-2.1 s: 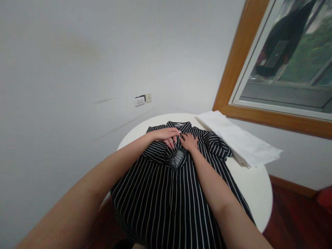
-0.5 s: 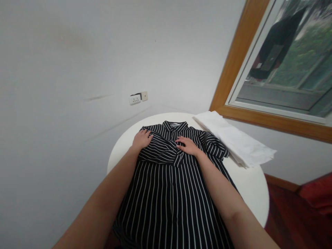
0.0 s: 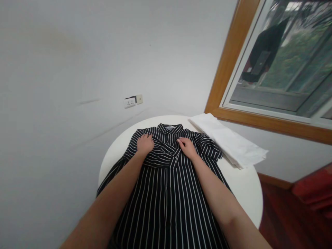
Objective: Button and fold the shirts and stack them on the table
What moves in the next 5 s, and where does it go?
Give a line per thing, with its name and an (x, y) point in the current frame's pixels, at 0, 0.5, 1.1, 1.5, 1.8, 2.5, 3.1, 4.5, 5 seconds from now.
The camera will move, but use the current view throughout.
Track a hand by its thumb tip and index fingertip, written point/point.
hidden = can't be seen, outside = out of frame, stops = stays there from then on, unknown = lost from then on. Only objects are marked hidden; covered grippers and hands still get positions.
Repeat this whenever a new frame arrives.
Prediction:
left hand: (152, 139)/(152, 135) (152, 139)/(152, 135) (153, 139)/(153, 136) (153, 139)/(153, 136) (153, 139)/(153, 136) (170, 142)/(165, 144) (171, 145)/(166, 148) (174, 151)/(176, 145) (174, 151)/(176, 145)
right hand: (179, 141)/(176, 142) (206, 137)/(208, 137) (195, 136)/(194, 135) (198, 142)/(202, 145) (187, 137)/(191, 142) (202, 139)/(204, 138) (208, 138)/(208, 138) (191, 142)/(194, 138) (180, 156)/(178, 148)

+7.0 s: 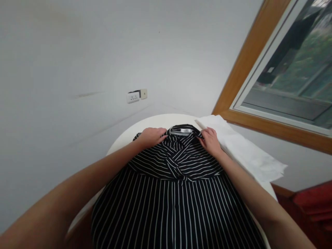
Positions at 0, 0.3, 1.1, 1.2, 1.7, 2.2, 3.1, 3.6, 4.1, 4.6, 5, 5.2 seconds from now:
black shirt with white stripes: (175, 194) (177, 212) (182, 232) (182, 231) (178, 211) (175, 199) (174, 186) (171, 186) (174, 187) (176, 189) (178, 176) (179, 174)
left hand: (166, 137)/(164, 134) (156, 171)/(157, 172) (146, 202)/(158, 197) (153, 195)/(161, 191) (165, 160)/(166, 150) (166, 144)/(166, 137) (165, 136)/(164, 130) (164, 133)/(164, 128) (170, 174)/(168, 170) outside/(165, 215) (153, 200)/(163, 192) (148, 195)/(154, 189)
right hand: (198, 138)/(198, 136) (208, 177)/(202, 174) (218, 211)/(205, 204) (214, 195)/(203, 188) (192, 161)/(194, 150) unknown

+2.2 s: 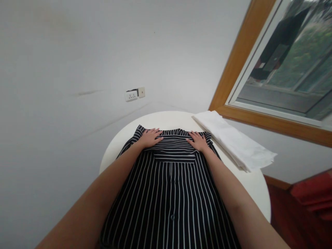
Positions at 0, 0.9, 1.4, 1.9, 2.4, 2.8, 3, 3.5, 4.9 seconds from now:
black shirt with white stripes: (172, 188) (171, 177) (169, 177) (170, 174) (170, 174) (172, 164) (173, 162) (174, 156) (170, 136)
left hand: (163, 138)/(163, 132) (162, 131)/(161, 126) (161, 128)/(161, 124) (166, 163)/(164, 160) (153, 227)/(161, 197) (150, 185)/(160, 179) (145, 180)/(151, 176) (142, 162)/(150, 161) (140, 117)/(137, 120)

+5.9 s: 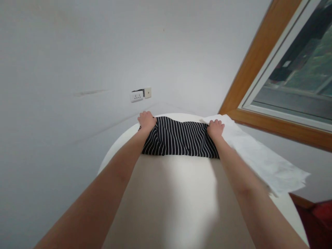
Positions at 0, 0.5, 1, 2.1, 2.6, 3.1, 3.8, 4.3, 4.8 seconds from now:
black shirt with white stripes: (179, 138) (175, 139) (175, 149) (177, 149) (177, 149) (176, 149) stops
left hand: (154, 116)/(151, 115) (159, 133)/(160, 128) (155, 145)/(152, 134) (147, 129)/(143, 128) (145, 125)/(145, 120) (151, 129)/(149, 130) (146, 130)/(139, 128) (141, 126)/(137, 132) (140, 125)/(136, 125)
right hand: (210, 125)/(211, 124) (197, 139)/(197, 134) (201, 153)/(204, 145) (219, 139)/(219, 139) (217, 140)/(215, 139) (199, 143)/(202, 138) (204, 143)/(203, 137) stops

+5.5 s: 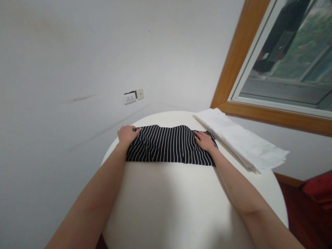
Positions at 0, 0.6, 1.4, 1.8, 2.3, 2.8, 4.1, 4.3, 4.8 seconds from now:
black shirt with white stripes: (170, 145) (171, 144) (171, 144) (172, 145) (172, 144) (173, 143) (265, 134) (256, 118) (238, 130)
left hand: (141, 128)/(136, 130) (139, 123)/(136, 122) (139, 124)/(141, 119) (162, 138)/(159, 133) (149, 136)/(146, 131) (141, 136)/(131, 129) (208, 101)/(208, 103) (211, 87)/(206, 84) (211, 120)/(210, 114)
right hand: (195, 137)/(194, 132) (196, 137)/(195, 132) (197, 136)/(195, 131) (182, 142)/(185, 136) (196, 140)/(198, 135) (211, 142)/(215, 139) outside (305, 116)/(306, 113) (265, 140)/(268, 140)

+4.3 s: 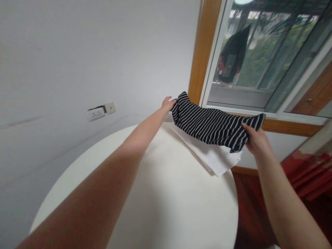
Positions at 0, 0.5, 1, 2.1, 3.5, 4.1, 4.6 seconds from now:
black shirt with white stripes: (215, 127) (206, 137) (207, 138) (208, 144) stops
left hand: (176, 101)/(172, 98) (182, 130)/(181, 125) (190, 130)/(192, 130) (150, 163)/(151, 153) unknown
right hand: (243, 124)/(244, 121) (225, 145)/(229, 144) (226, 147)/(235, 142) (183, 163)/(182, 156) unknown

